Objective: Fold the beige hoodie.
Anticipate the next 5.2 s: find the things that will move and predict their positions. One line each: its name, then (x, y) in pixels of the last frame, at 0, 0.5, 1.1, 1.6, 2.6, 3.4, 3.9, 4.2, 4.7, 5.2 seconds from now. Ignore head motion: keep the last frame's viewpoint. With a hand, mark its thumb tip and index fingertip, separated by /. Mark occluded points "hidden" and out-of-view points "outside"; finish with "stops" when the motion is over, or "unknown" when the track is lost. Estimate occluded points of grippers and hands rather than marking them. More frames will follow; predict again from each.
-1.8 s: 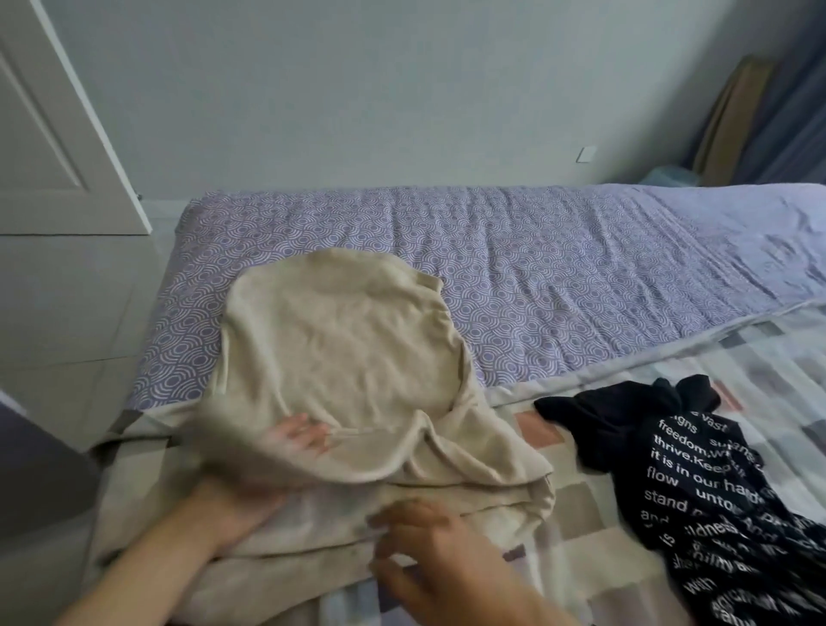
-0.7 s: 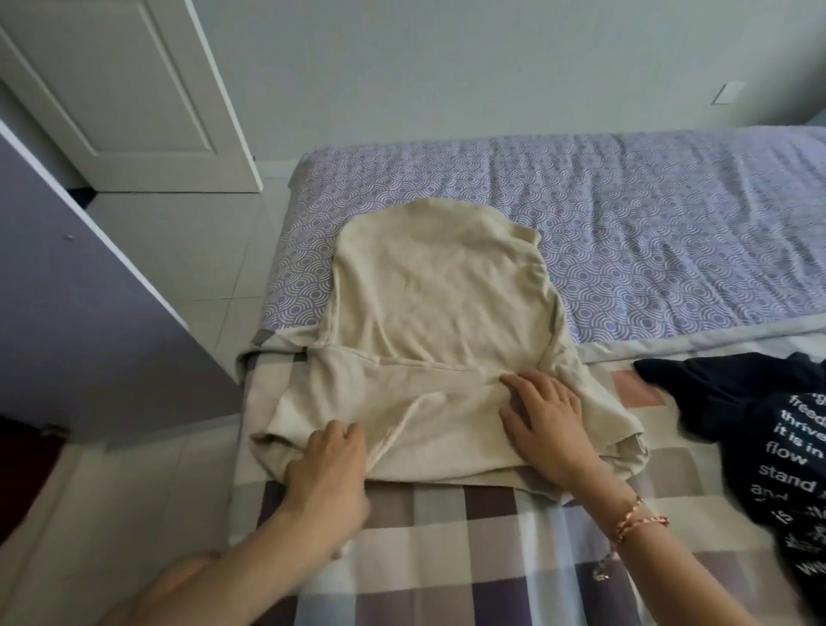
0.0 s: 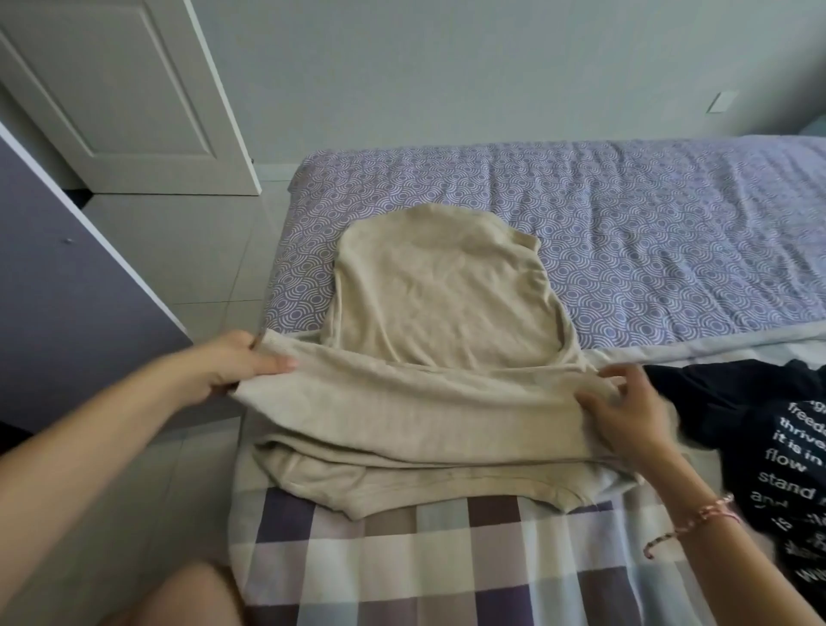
beige long-sleeved top: (439, 364) (442, 361) (450, 500) (443, 358) (503, 396) (518, 559) (483, 551) (413, 517) (422, 519) (425, 526)
left hand: (299, 371)/(291, 370) (319, 423)/(300, 426) (250, 555)/(247, 547) (344, 316)/(313, 344) (371, 289)/(368, 289) (501, 589)/(478, 500) (378, 498)/(421, 499) (295, 497)/(382, 473) (388, 513)/(341, 490) (426, 520)/(385, 507)
right hand: (577, 391)/(596, 377) (577, 434)/(601, 450) (715, 601)/(636, 521) (569, 342)/(587, 356) (674, 386)/(658, 384) outside (611, 522)/(631, 498) (400, 567)/(412, 514) (460, 543)/(473, 484) (439, 549)/(461, 481)

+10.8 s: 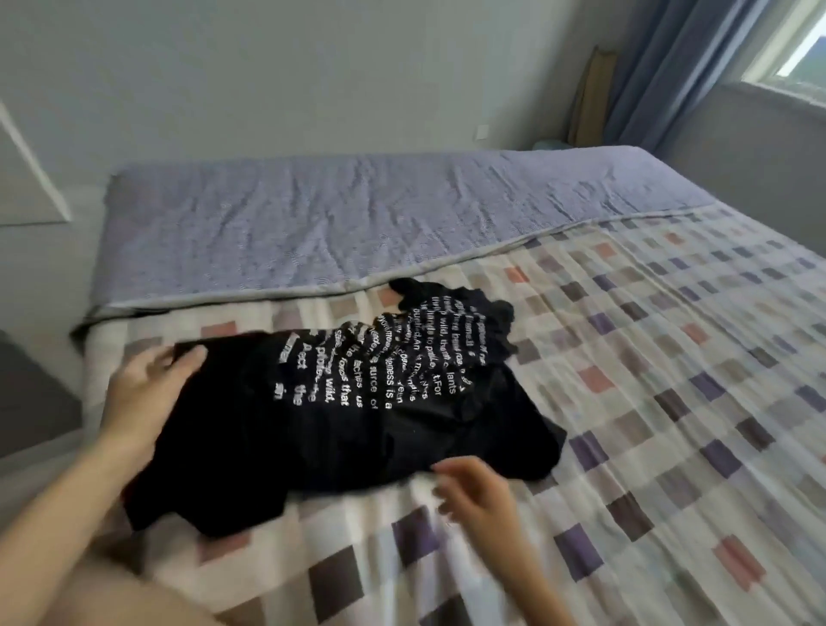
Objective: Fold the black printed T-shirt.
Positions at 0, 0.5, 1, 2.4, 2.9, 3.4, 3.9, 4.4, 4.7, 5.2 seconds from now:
black T-shirt with white text: (355, 407) (328, 398) (335, 378) hidden (348, 378) (361, 326) (361, 324) (349, 367) stops
left hand: (212, 348)/(194, 347) (244, 535)/(245, 479) (113, 416)/(142, 401) unknown
right hand: (437, 483)/(433, 477) (440, 462)/(436, 439) (463, 380)/(481, 371) unknown

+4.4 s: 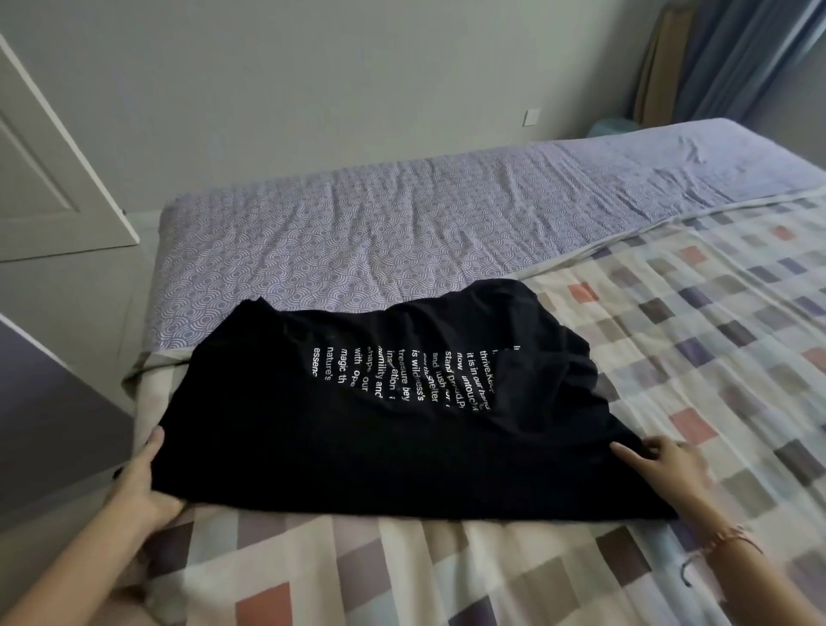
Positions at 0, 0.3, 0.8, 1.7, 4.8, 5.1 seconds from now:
black T-shirt with white text: (400, 419) (398, 420) (399, 417) (385, 403) (385, 431) (374, 435)
left hand: (171, 437)/(184, 433) (104, 494)/(94, 500) (157, 449)/(131, 483) (298, 348)/(295, 331) (148, 406)/(163, 389) (137, 424)/(158, 399)
right hand: (609, 442)/(641, 467) (623, 449)/(633, 457) (406, 424)/(417, 393) (494, 297)/(508, 313) unknown

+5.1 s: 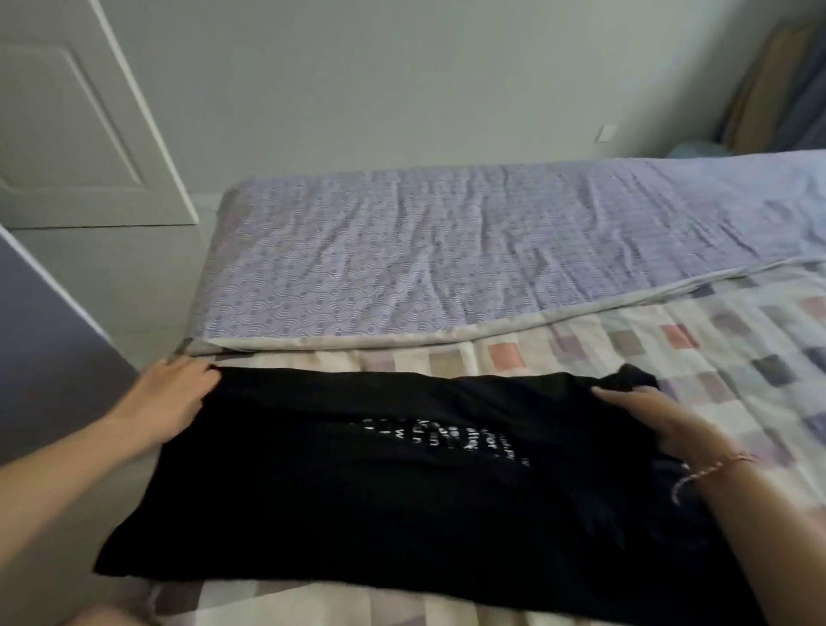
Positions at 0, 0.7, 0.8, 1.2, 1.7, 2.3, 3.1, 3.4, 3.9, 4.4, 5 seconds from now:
black T-shirt with white text: (426, 478) (437, 504) (435, 500) (416, 507) (421, 506) (386, 511) (381, 495) (362, 504) (277, 510) (282, 505) (305, 510)
left hand: (170, 423)/(194, 398) (294, 483)/(294, 445) (316, 504)/(319, 449) (259, 548)/(271, 528) (347, 532)/(334, 451) (344, 475)/(357, 464) (402, 545)/(373, 490) (267, 531)/(312, 510) (236, 534)/(288, 529) (293, 568)/(297, 532) (285, 560)/(292, 528)
right hand: (590, 389)/(591, 404) (669, 508)/(664, 505) (684, 512)/(675, 506) (683, 521)/(695, 528) (718, 476)/(718, 504) (559, 470)/(562, 451) (511, 517)/(561, 500) (511, 520)/(524, 486) (297, 509)/(322, 473) (292, 508)/(329, 460) (372, 518)/(397, 514)

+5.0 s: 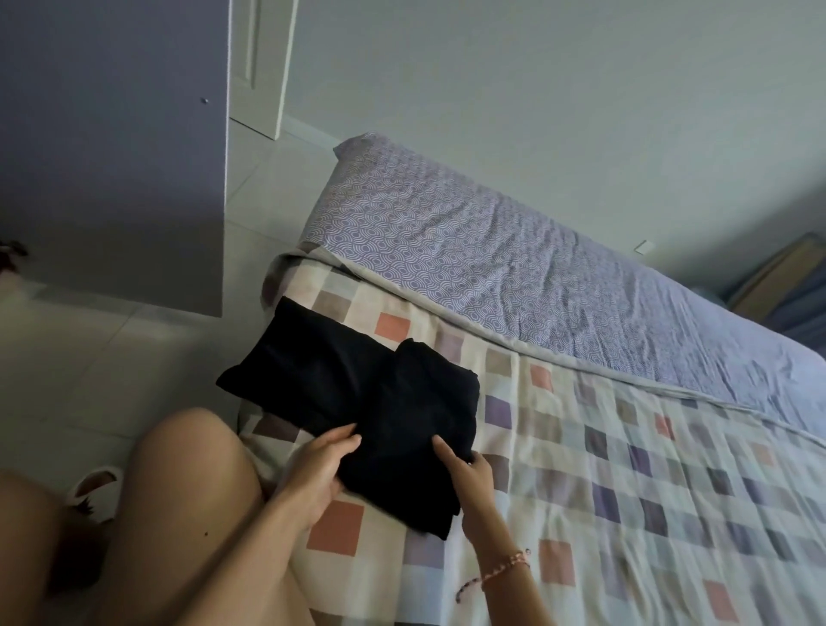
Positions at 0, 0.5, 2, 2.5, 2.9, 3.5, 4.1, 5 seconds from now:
black T-shirt with white text: (381, 413) (447, 447) (406, 447) (372, 432) stops
left hand: (361, 440)/(368, 421) (360, 439)/(379, 430) (423, 426)/(402, 432) (334, 425)/(320, 378) (401, 426)/(381, 395) (401, 417)/(382, 388) (397, 339)/(392, 353) (357, 407)/(322, 391)
right hand: (432, 440)/(440, 448) (517, 456)/(516, 445) (446, 452)/(462, 425) (412, 413)/(422, 389) (425, 392)/(428, 390) (441, 366)/(440, 375) (427, 349)/(435, 376) (411, 426)/(424, 438)

